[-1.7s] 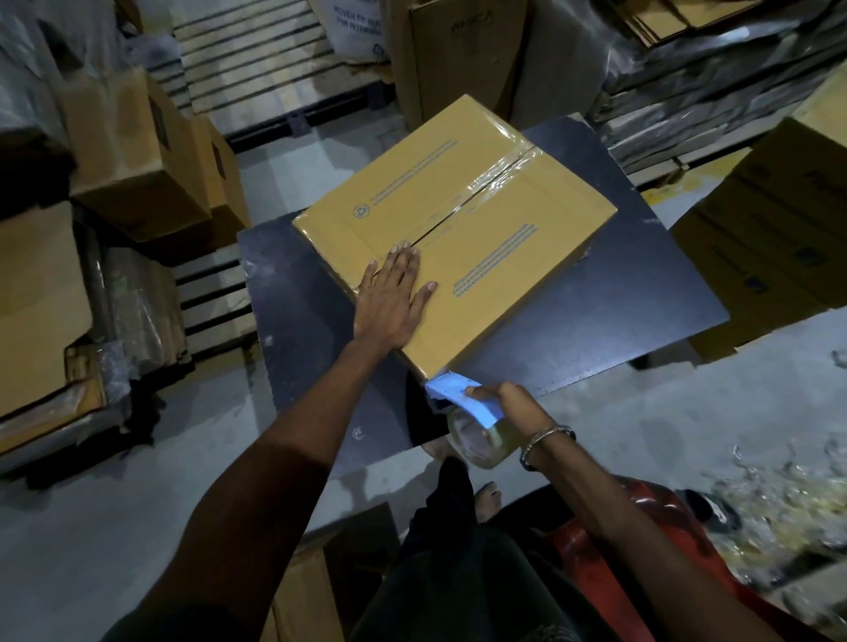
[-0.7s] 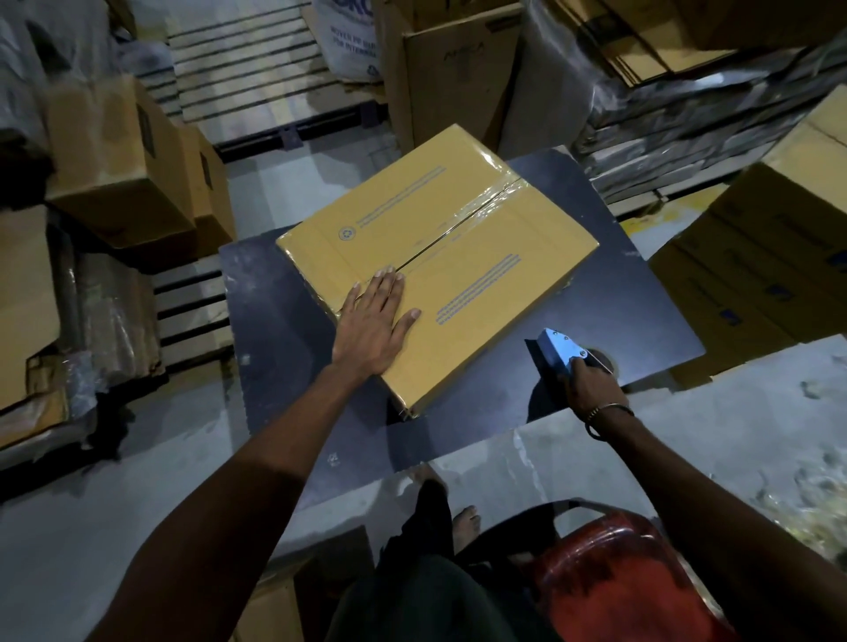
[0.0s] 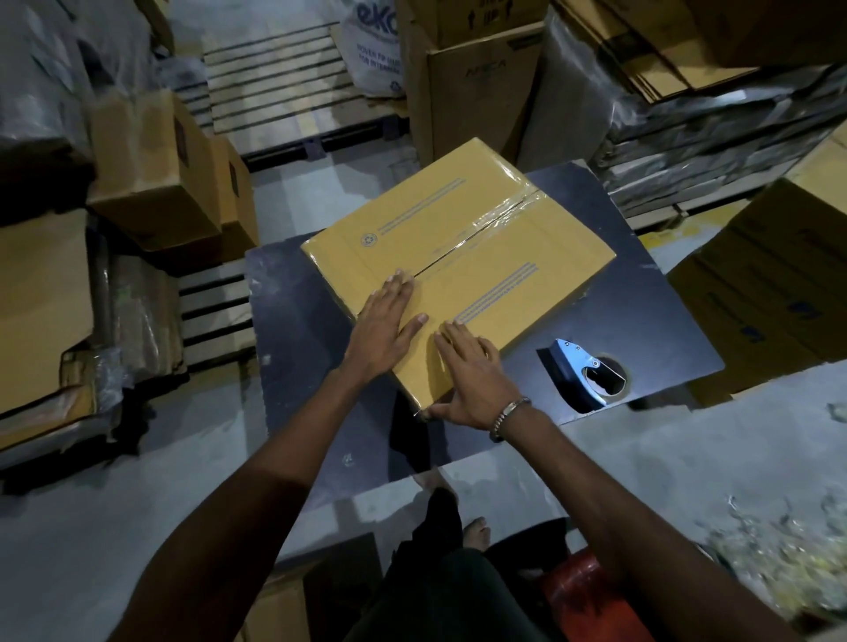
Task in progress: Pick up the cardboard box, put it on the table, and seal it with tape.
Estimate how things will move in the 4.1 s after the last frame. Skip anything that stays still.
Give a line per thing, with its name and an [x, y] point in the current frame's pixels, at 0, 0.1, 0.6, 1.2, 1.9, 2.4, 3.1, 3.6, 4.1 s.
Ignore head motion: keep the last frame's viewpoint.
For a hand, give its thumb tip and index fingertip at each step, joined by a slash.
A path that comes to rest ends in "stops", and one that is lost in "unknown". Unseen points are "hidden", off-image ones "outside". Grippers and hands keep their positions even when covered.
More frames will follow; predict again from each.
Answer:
left hand: [421, 314]/[408, 281] [397, 317]/[386, 292] [403, 378]/[383, 382] [377, 319]/[342, 337] [359, 291]/[337, 295] [335, 263]/[326, 276] [313, 227]/[318, 246] [310, 250]/[345, 270] [361, 288]/[356, 316]
right hand: [424, 412]/[439, 331] [420, 411]/[440, 330] [421, 415]/[442, 340] [470, 403]/[439, 337] [427, 303]/[426, 280] [415, 297]/[417, 270] [413, 292]/[417, 270] [414, 288]/[415, 270] [519, 208]/[542, 189]

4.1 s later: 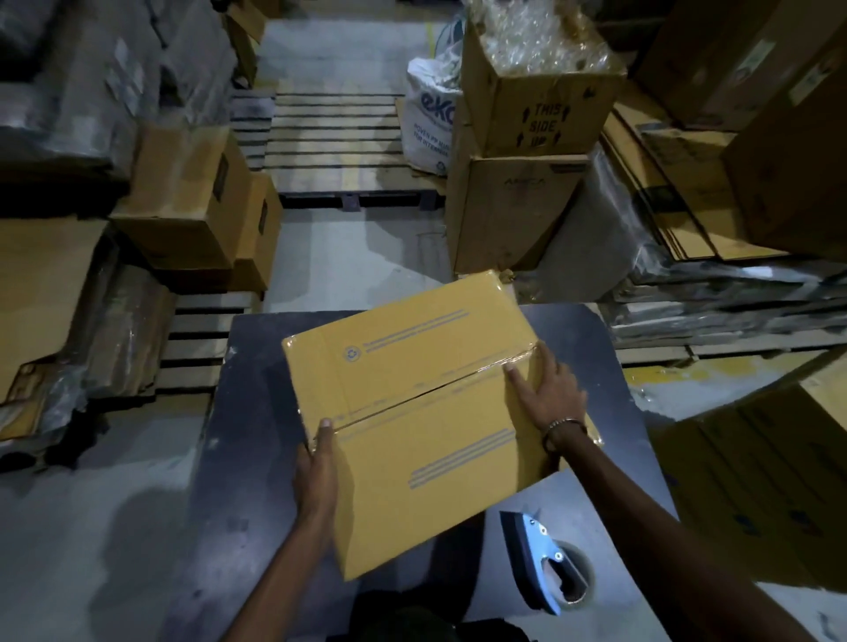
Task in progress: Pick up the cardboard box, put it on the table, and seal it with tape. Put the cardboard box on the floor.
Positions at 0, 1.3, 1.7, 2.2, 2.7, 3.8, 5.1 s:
yellow-brown cardboard box with blue print: [430, 410] [841, 422] outside outside outside stops
left hand: [322, 417]/[314, 433] outside/[830, 350] outside outside outside outside outside
right hand: [512, 366]/[542, 346] outside outside outside outside [398, 618]/[408, 619] outside

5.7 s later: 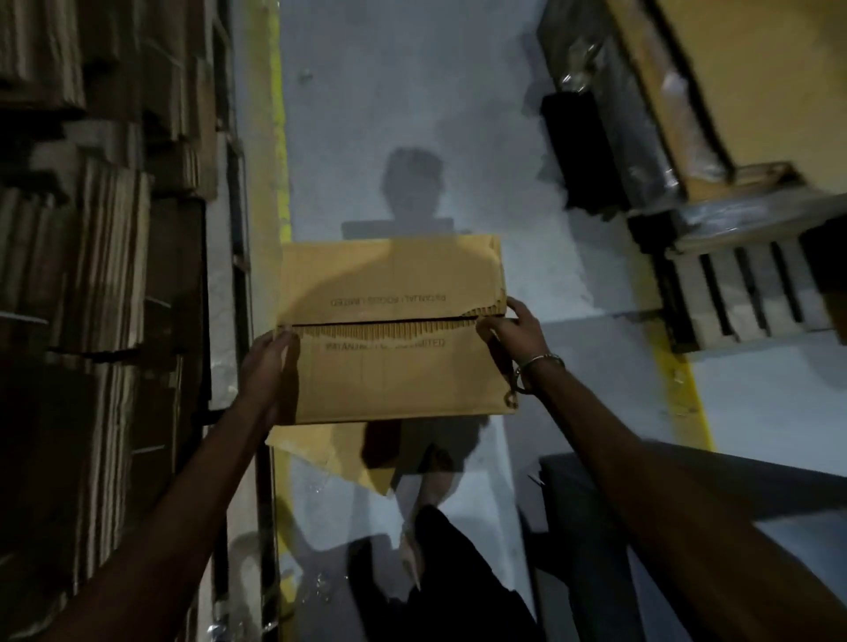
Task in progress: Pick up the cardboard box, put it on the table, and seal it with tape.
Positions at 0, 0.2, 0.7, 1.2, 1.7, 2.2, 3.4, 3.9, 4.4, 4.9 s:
Patanjali cardboard box with torn seam: [394, 328] [485, 298] outside outside outside outside stops
left hand: [297, 331]/[303, 335] [322, 277]/[314, 272] outside outside outside outside outside outside outside outside
right hand: [484, 324]/[495, 302] [624, 307]/[646, 285] outside outside outside outside unknown

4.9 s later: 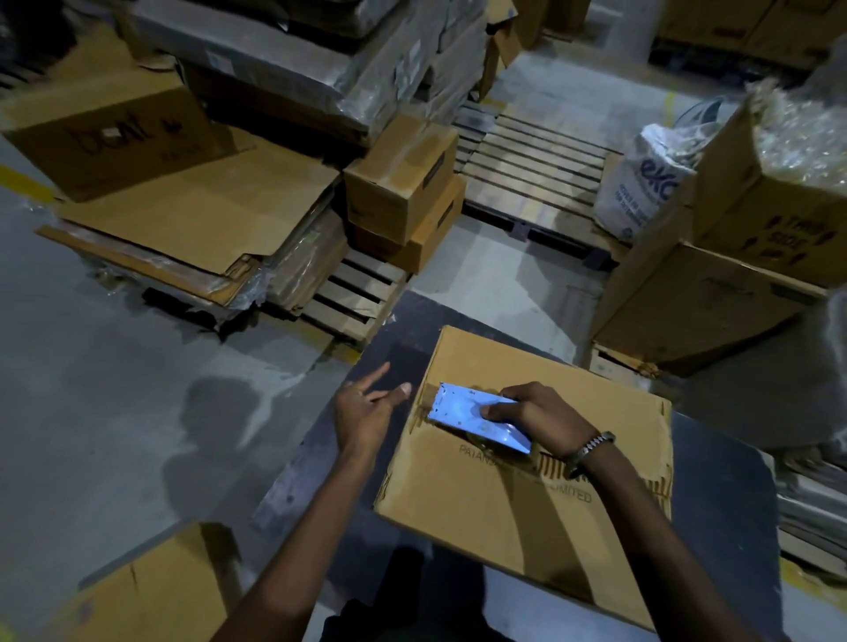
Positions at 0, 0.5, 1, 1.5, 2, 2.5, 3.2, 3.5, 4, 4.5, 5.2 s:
blue tape dispenser: [476, 418] [469, 414] [467, 413] [500, 429] [554, 437] [627, 457] [719, 515] [741, 528] [763, 561] [723, 550] [700, 553]
left hand: [414, 389]/[392, 366] [410, 398]/[404, 399] [423, 392]/[422, 391] [423, 388]/[414, 390] [429, 385]/[417, 393] [454, 359]/[421, 380] [455, 356]/[418, 367] [457, 361]/[430, 364] [456, 363]/[431, 364] [453, 364]/[420, 376] [707, 576]/[693, 487]
right hand: [481, 410]/[518, 423] [473, 403]/[507, 421] [455, 404]/[494, 424] [486, 418]/[536, 429] [543, 429]/[591, 439] [623, 449]/[670, 467] [719, 506]/[768, 539] [745, 523]/[775, 556] [779, 562]/[795, 590] [734, 547]/[742, 570] [711, 545]/[740, 584]

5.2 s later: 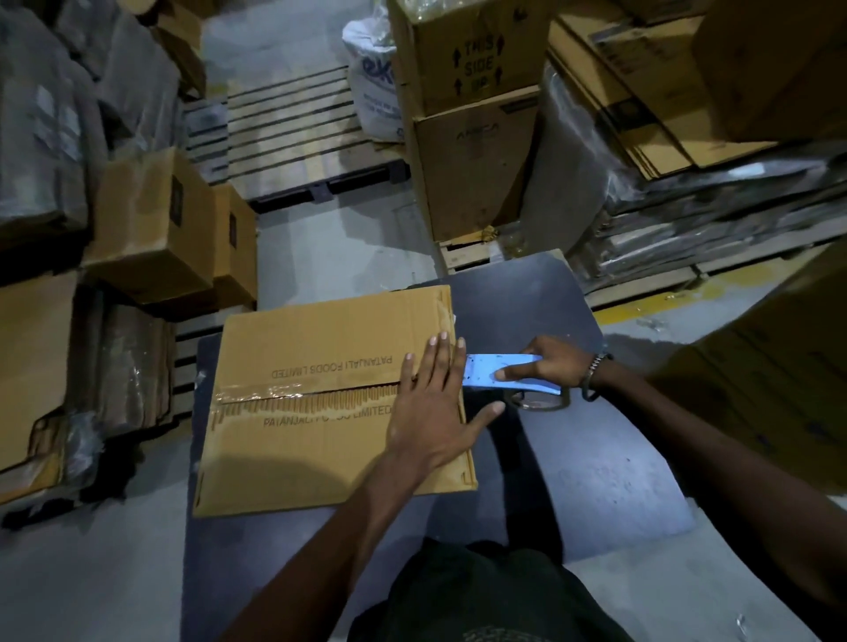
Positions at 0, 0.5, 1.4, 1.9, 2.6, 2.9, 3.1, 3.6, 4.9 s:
blue tape dispenser: [511, 377] [525, 408] [544, 407] [561, 431] [561, 431] [561, 431] [561, 431] [564, 423] [488, 362]
Patanjali cardboard box with torn seam: [336, 401] [336, 401] [336, 401] [336, 401] [334, 404] [333, 409] [318, 429] [293, 476] [322, 462]
left hand: [495, 402]/[457, 341] [480, 398]/[445, 342] [443, 373]/[413, 341] [441, 374]/[424, 338] [292, 413]/[257, 377] [255, 403]/[210, 382] [314, 426]/[299, 385] [422, 406]/[411, 364] [418, 340]/[436, 330]
right hand: [497, 372]/[530, 383] [517, 386]/[514, 401] [536, 405]/[553, 414] [467, 348]/[436, 359] [422, 356]/[452, 348] [418, 360]/[444, 356] [404, 371]/[429, 358] [505, 406]/[502, 442] [473, 394]/[492, 378]

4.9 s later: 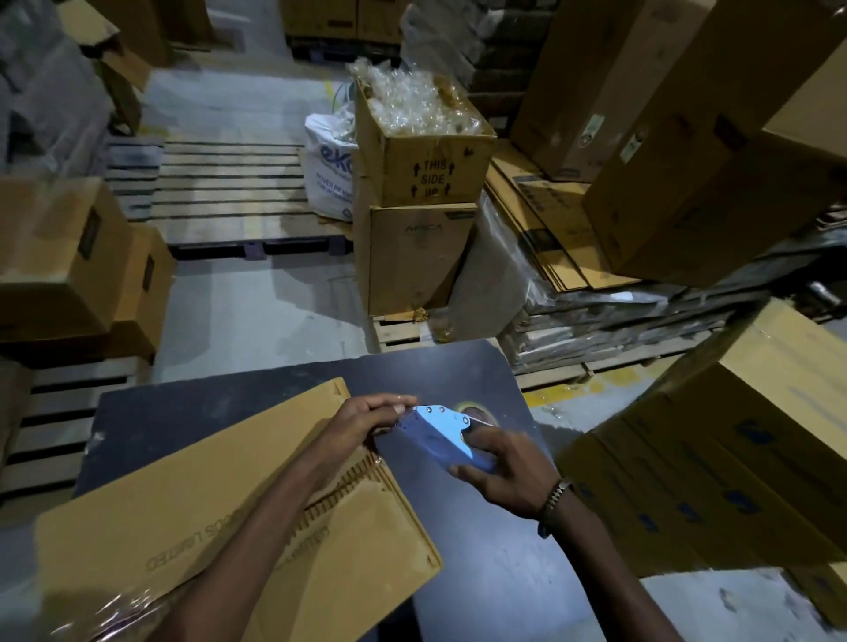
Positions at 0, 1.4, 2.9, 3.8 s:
blue tape dispenser: [447, 436] [373, 420] [398, 468] [450, 558]
left hand: [401, 409]/[417, 401] [332, 381]/[324, 387] [349, 374]/[334, 371] [358, 382]/[336, 380]
right hand: [452, 465]/[465, 450] [361, 408]/[378, 424] [382, 460]/[405, 490] [450, 555]/[471, 587]

